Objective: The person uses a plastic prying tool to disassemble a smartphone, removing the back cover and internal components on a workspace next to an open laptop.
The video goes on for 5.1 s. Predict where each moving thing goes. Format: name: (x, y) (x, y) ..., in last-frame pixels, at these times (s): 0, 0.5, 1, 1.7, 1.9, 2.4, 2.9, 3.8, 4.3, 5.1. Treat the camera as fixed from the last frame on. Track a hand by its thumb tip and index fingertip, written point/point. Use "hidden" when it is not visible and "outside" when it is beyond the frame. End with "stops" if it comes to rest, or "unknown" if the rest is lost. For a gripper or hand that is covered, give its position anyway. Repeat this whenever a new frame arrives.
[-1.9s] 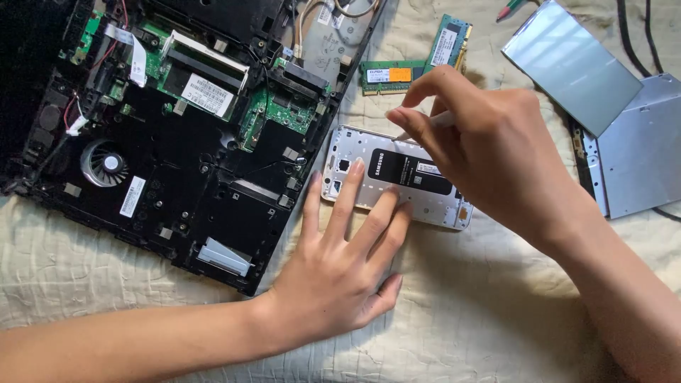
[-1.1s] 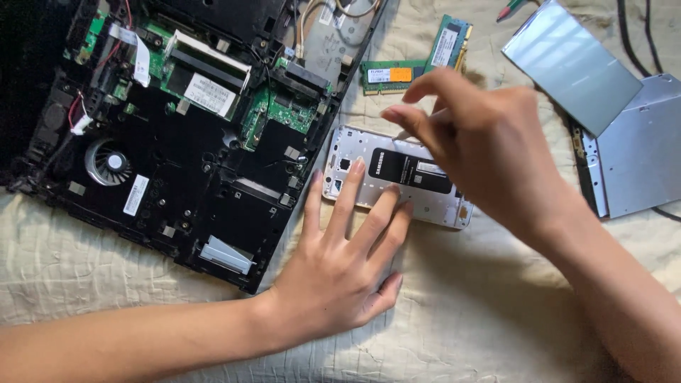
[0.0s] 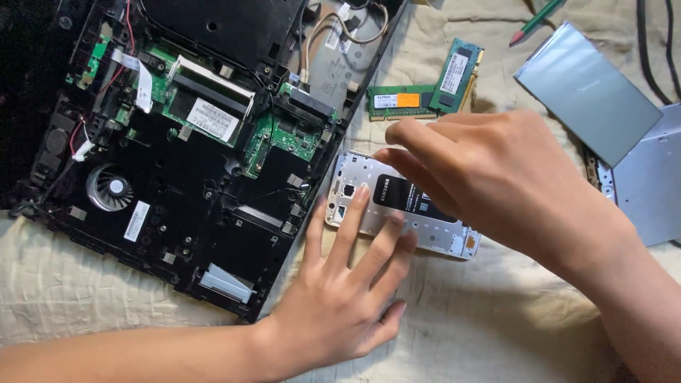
small white screwdriver-like prying tool: hidden hidden hidden hidden (427, 160) (420, 161) (420, 161) (420, 162) (502, 149) (406, 187)
right hand: (393, 153)/(419, 150) (398, 155)/(405, 140) (392, 143)/(401, 142) (399, 158)/(394, 132) (406, 157)/(401, 123) (416, 169)/(402, 130) (418, 155)/(417, 152) (423, 168)/(402, 139) (464, 157)/(470, 105) (425, 179)/(410, 165)

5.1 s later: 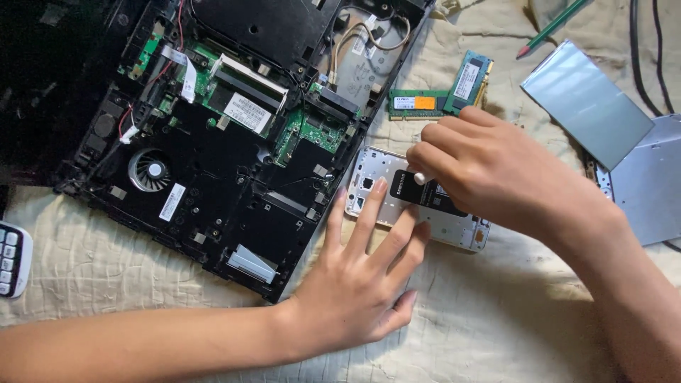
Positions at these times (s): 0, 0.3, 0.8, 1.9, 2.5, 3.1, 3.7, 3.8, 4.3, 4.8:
small white screwdriver-like prying tool: (420, 178) (415, 174) (410, 178) (410, 175) (407, 173) (537, 106) (537, 105) (539, 105) (465, 155) (418, 139)
right hand: (437, 170)/(425, 157) (422, 162)/(431, 155) (433, 143)/(434, 153) (430, 159)/(429, 153) (434, 152)/(431, 153) (558, 88)/(548, 91) (553, 107)/(558, 112) (551, 110)/(557, 110) (447, 161)/(460, 156) (411, 138)/(414, 136)

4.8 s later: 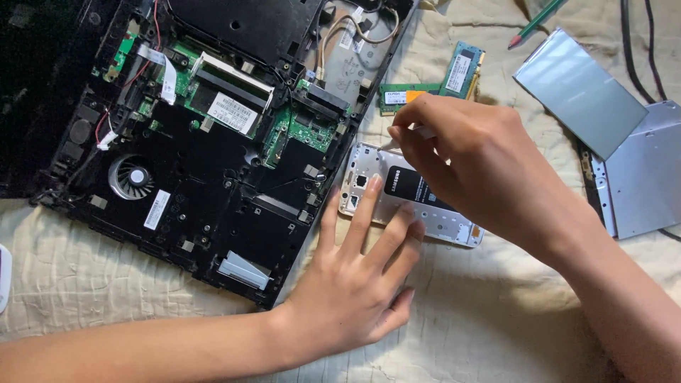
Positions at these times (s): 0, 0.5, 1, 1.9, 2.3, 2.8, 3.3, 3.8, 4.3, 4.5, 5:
small white screwdriver-like prying tool: (410, 137) (406, 148) (409, 142) (409, 136) (405, 138) (401, 142) (396, 145) (402, 142) hidden hidden hidden
right hand: (403, 136)/(406, 134) (408, 140)/(416, 144) (406, 139)/(410, 136) (387, 129)/(389, 108) (379, 125)/(378, 105) (395, 142)/(359, 112) (370, 134)/(397, 132) (397, 151)/(376, 97) (375, 138)/(410, 137) (402, 155)/(375, 118) (370, 141)/(393, 135)

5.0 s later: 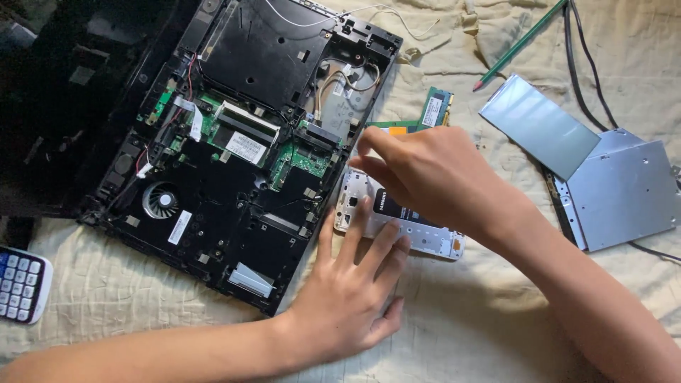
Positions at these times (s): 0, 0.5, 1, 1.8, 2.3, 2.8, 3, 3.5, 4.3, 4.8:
small white screwdriver-like prying tool: hidden hidden hidden (397, 121) (369, 183) (354, 177) (369, 178) (365, 180) hidden hidden
right hand: (357, 162)/(376, 157) (363, 170)/(367, 148) (370, 165)/(366, 141) (382, 147)/(387, 143) (376, 175)/(378, 170) (374, 176)/(375, 165) (375, 168)/(382, 161) (379, 180)/(383, 167) (373, 175)/(376, 169) (374, 172)/(376, 166)

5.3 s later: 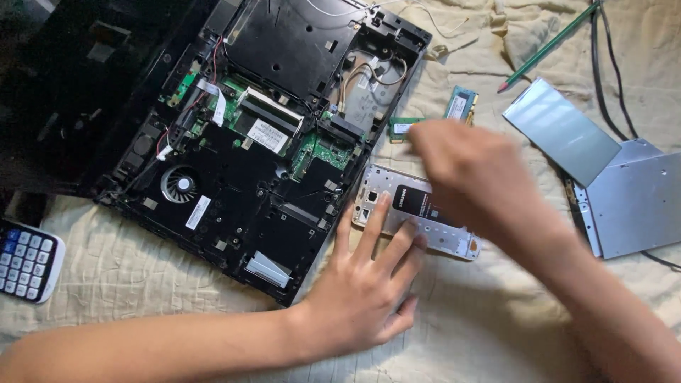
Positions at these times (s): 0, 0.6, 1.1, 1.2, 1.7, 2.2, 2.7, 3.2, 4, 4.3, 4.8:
opened Samsung smartphone: (418, 212) (421, 211) (423, 212) (423, 210) (419, 213) (419, 212) (423, 211) (422, 214) (446, 253) (440, 277) (428, 281)
small white screwdriver-like prying tool: hidden (511, 121) (519, 108) (519, 122) (412, 162) (391, 170) (384, 168) (380, 165) (436, 212) (456, 229) (491, 250)
left hand: (416, 300)/(420, 240) (418, 298)/(422, 234) (418, 298)/(423, 235) (418, 297)/(422, 234) (414, 296)/(419, 240) (418, 300)/(421, 241) (416, 301)/(417, 251) (415, 303)/(417, 250) (416, 322)/(424, 295) (415, 304)/(406, 293) (433, 347)/(448, 335)
right hand: (424, 149)/(424, 145) (514, 131)/(541, 132) (503, 111)/(530, 119) (489, 121)/(508, 124) (376, 159)/(386, 156) (380, 173)/(381, 167) (382, 178)/(377, 175) (380, 169)/(385, 167) (409, 198)/(420, 190) (465, 215)/(459, 207) (494, 241)/(481, 224)

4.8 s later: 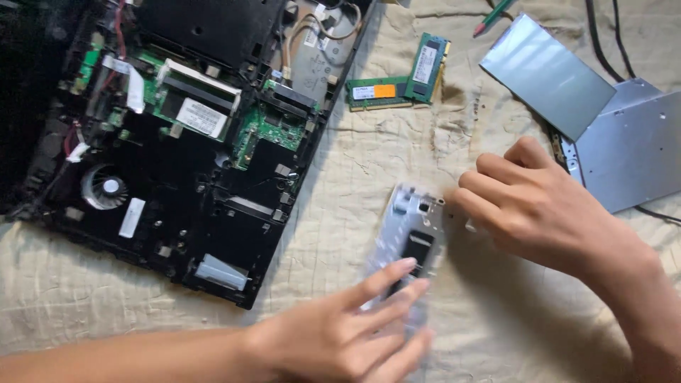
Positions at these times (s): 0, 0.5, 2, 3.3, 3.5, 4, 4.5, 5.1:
opened Samsung smartphone: (402, 266) (393, 235) (358, 221) (377, 207) (375, 200) (377, 198) (381, 196) (373, 198)
small white screwdriver-like prying tool: (471, 226) (479, 245) (354, 268) (498, 112) (496, 111) (518, 114) (407, 180) (378, 179)
left hand: (408, 338)/(424, 325) (401, 294)/(420, 269) (318, 288)/(358, 226) (389, 282)/(398, 211) (398, 270)/(397, 199) (398, 269)/(397, 200) (404, 269)/(396, 206) (396, 267)/(388, 211)
right hand: (476, 214)/(460, 198) (476, 220)/(469, 205) (356, 313)/(358, 312) (504, 89)/(494, 94) (505, 86)/(496, 88) (505, 79)/(503, 98) (403, 166)/(402, 166) (396, 160)/(400, 155)

